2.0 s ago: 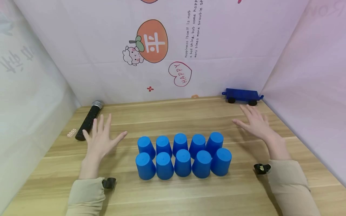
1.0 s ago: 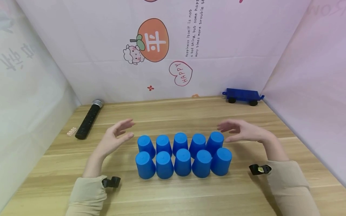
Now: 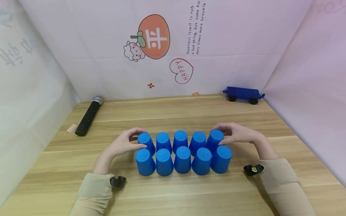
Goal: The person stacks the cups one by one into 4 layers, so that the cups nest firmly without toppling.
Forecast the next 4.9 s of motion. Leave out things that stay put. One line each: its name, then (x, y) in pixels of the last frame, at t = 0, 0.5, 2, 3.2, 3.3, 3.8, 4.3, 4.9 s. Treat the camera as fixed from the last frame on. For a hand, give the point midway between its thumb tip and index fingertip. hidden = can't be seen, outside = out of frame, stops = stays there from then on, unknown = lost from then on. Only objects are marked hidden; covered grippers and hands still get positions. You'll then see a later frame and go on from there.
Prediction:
blue plastic cup: (215, 140) (216, 139) (191, 122) (188, 124) stops
blue plastic cup: (146, 143) (147, 142) (147, 143) (146, 142) (146, 143) (147, 143) (145, 141) (150, 128)
left hand: (150, 139) (150, 140) (150, 141) (149, 140) (149, 140) (150, 140) (148, 137) (154, 121)
right hand: (219, 138) (219, 137) (195, 117) (193, 116) (195, 114) (211, 117) (211, 131) (207, 135)

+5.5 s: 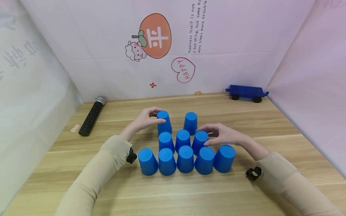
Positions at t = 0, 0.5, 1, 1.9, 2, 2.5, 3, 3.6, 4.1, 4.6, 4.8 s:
blue plastic cup: (164, 122) (171, 124) stops
blue plastic cup: (200, 141) (200, 141) (200, 141) (200, 141) (200, 141) (201, 141) (203, 140) (210, 126) (206, 123) (204, 123) (203, 123)
left hand: (168, 116) (175, 119) (178, 119) (159, 116) (158, 121) (166, 136) (170, 140) stops

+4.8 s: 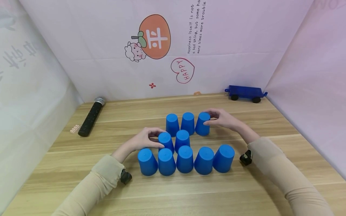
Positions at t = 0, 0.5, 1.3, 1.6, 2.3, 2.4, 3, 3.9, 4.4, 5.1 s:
blue plastic cup: (166, 142) (166, 142) (158, 141) (155, 139) (155, 128) (156, 128) stops
blue plastic cup: (224, 158) (224, 158) (224, 158) (224, 158) (224, 158) (224, 158) (223, 158) (224, 158) (229, 150) (225, 121)
left hand: (169, 139) (169, 139) (160, 136) (157, 132) (158, 122) (159, 121) (160, 121) (154, 120) (139, 118) (136, 134)
right hand: (207, 118) (207, 118) (214, 117) (219, 120) (235, 138) (236, 143) (229, 151) (227, 153) (235, 144) (230, 114)

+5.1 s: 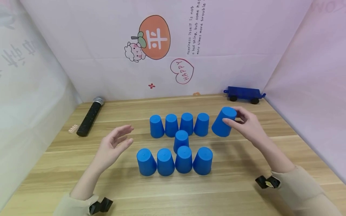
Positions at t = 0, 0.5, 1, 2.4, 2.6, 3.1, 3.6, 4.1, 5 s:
blue plastic cup: (224, 122) (205, 109) (197, 107) stops
blue plastic cup: (146, 162) (146, 162) (146, 162) (144, 160) (141, 156) (143, 142) (146, 123) (156, 110) (162, 110)
left hand: (135, 133) (138, 143) (147, 152) (146, 152) (144, 149) (145, 134) (149, 115) (159, 102) (165, 102)
right hand: (229, 115) (209, 102) (201, 101) (212, 99) (219, 104) (220, 126) (215, 142) (209, 152) (206, 154)

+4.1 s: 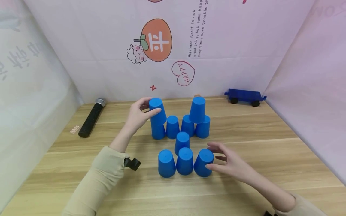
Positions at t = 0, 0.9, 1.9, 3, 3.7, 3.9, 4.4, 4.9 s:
blue plastic cup: (204, 163) (204, 163) (209, 159) (191, 90) (181, 98) (180, 104) (181, 109) (180, 110)
left hand: (160, 104) (167, 103) (151, 106) (164, 147) (172, 156) stops
right hand: (211, 153) (207, 156) (214, 151) (193, 81) (182, 90) (181, 96) (182, 101) (182, 102)

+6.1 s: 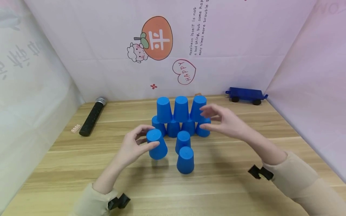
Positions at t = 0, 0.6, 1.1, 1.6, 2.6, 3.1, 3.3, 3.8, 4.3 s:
blue plastic cup: (157, 145) (158, 99) (166, 86) (171, 89) stops
blue plastic cup: (185, 160) (185, 160) (185, 160) (185, 160) (188, 160) (204, 131) (208, 116) (206, 87) (196, 85)
left hand: (160, 134) (160, 88) (170, 75) (176, 77) (169, 73) (149, 82) (141, 91) (155, 116) (175, 130)
right hand: (204, 118) (198, 154) (193, 157) (190, 157) (191, 153) (208, 125) (213, 110) (210, 78) (201, 77)

